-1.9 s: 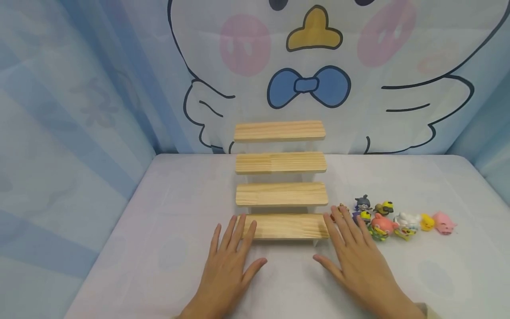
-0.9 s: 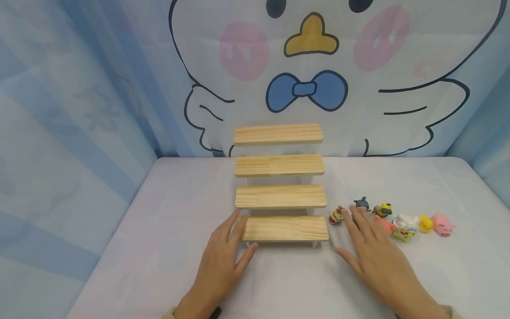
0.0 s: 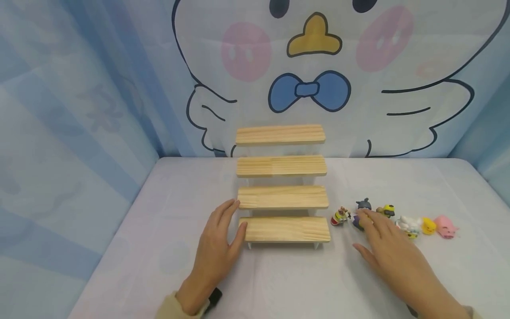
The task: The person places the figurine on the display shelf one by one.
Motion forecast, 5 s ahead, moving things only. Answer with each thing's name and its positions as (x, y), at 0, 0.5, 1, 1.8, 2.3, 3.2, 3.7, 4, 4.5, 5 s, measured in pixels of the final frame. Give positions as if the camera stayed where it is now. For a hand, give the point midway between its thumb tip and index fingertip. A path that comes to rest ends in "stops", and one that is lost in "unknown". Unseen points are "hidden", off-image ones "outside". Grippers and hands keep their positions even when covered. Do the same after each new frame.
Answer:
pink-hooded figurine with green base: (382, 230) (382, 230) (377, 231) (378, 229) (377, 229) (375, 227) (378, 221) (378, 217) (376, 209) (369, 201)
left hand: (244, 211) (242, 203) (242, 198) stops
right hand: (355, 229) (365, 228) (372, 228) (375, 228) (375, 227) (375, 226) (378, 220) (379, 216) (377, 209) (371, 200)

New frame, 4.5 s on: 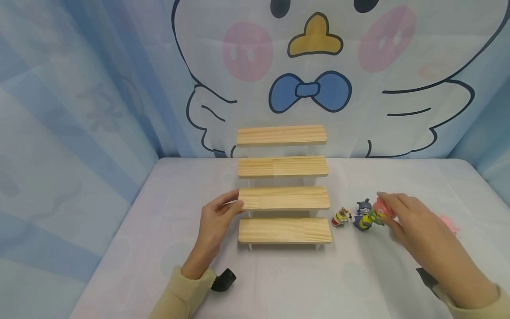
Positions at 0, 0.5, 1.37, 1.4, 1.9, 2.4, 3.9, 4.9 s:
pink-hooded figurine with green base: (380, 211) (373, 203) (357, 192) (357, 192) (348, 184) (337, 177) (318, 159) (300, 148)
right hand: (378, 210) (373, 201) (356, 189) (355, 188) (349, 182) (338, 173) (316, 156) (297, 144)

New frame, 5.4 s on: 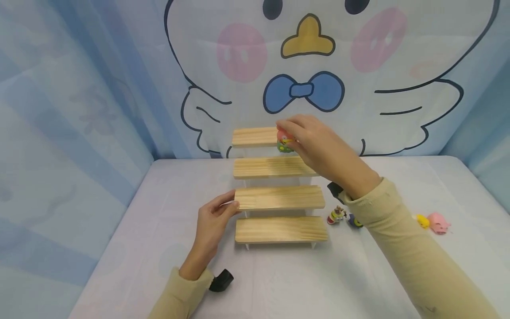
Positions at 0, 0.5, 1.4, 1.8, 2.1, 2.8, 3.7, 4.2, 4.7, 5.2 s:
pink-hooded figurine with green base: (285, 140) (277, 135) (263, 129) (259, 129) (258, 128) stops
right hand: (283, 137) (273, 132) (260, 125) (256, 124) (255, 124) (253, 122) (252, 119) (256, 121) (264, 125) (269, 133)

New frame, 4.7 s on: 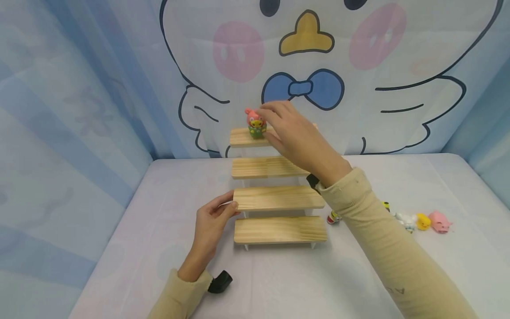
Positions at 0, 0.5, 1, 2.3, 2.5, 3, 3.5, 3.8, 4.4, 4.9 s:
right hand: (262, 124) (268, 132) (277, 141) (297, 165) (302, 169) (313, 175) (322, 181) (331, 185) (342, 189) (352, 197)

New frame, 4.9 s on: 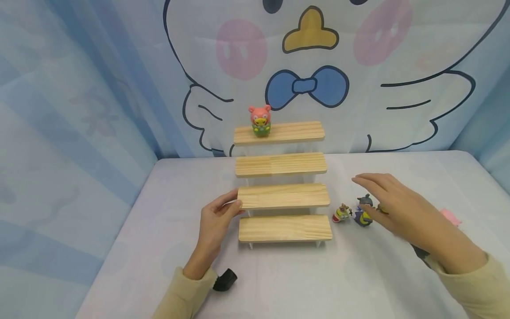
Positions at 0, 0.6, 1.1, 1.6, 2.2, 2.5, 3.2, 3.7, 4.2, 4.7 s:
right hand: (357, 195) (372, 206) (385, 213) (397, 221) (403, 227) (408, 227) (404, 223) (405, 224) (403, 219) (398, 215)

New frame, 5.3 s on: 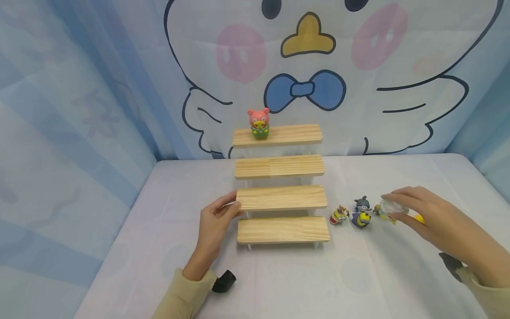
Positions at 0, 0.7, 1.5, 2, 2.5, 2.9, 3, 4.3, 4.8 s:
white-hooded figurine with yellow face: (392, 210) (385, 201) (373, 188) (362, 181) (353, 175) (346, 169) (346, 168) (327, 147) (320, 140)
right hand: (388, 210) (382, 202) (369, 190) (356, 185) (347, 176) (342, 169) (340, 168) (322, 146) (314, 138)

